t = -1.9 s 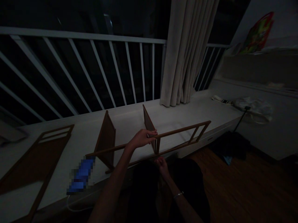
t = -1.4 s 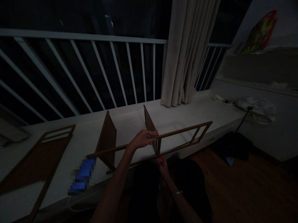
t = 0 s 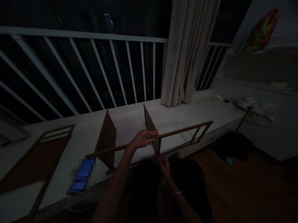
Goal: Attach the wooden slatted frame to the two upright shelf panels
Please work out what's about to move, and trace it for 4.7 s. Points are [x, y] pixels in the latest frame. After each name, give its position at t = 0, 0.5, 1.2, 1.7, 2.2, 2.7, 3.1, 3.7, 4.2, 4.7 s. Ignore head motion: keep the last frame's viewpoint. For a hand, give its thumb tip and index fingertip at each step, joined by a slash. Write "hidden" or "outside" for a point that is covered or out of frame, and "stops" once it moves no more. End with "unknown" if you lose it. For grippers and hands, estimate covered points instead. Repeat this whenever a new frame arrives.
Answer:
left hand: [157, 140]/[160, 135] [156, 138]/[159, 133] [155, 138]/[158, 133] [155, 139]/[158, 134] [155, 139]/[158, 133] [156, 138]/[158, 133] [155, 138]/[158, 133] [148, 128]/[152, 126] [108, 120]/[101, 118] [106, 126]/[107, 128]
right hand: [160, 160]/[159, 159] [159, 158]/[157, 157] [157, 157]/[156, 157] [157, 158]/[156, 158] [157, 158]/[155, 158] [158, 159]/[157, 158] [162, 172]/[160, 173] [165, 144]/[168, 150] [146, 117]/[153, 119] [147, 120]/[148, 120]

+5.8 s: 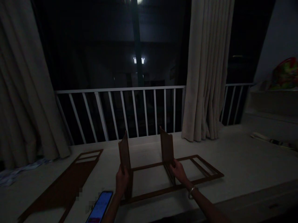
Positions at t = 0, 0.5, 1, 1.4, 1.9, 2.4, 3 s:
left hand: [126, 166]/[126, 165] [125, 173]/[125, 172] [126, 176]/[118, 170] unknown
right hand: [171, 164]/[170, 162] [171, 172]/[170, 169] [170, 176]/[173, 175] [182, 190]/[182, 186] [180, 184]/[176, 180] [180, 184]/[178, 182] [180, 184]/[179, 184]

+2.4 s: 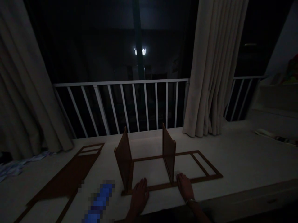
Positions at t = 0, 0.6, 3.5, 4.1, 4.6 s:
left hand: [146, 191]/[148, 181] [147, 192]/[148, 181] [159, 197]/[165, 201] [116, 140]/[116, 136] [129, 137]/[126, 141]

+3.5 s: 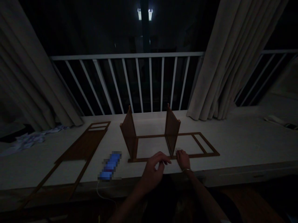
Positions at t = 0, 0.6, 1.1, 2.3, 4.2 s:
wooden slatted frame with two shelf panels: [169, 141] [169, 141] [169, 141] [170, 141] [171, 134]
left hand: [162, 164]/[168, 167] [121, 115]/[120, 112] [133, 115]/[130, 118] [131, 118]/[130, 120] [138, 159]/[133, 157]
right hand: [178, 153]/[178, 154] [178, 154]/[178, 154] [179, 154]/[178, 154] [181, 155]/[180, 154] [189, 154]/[187, 154]

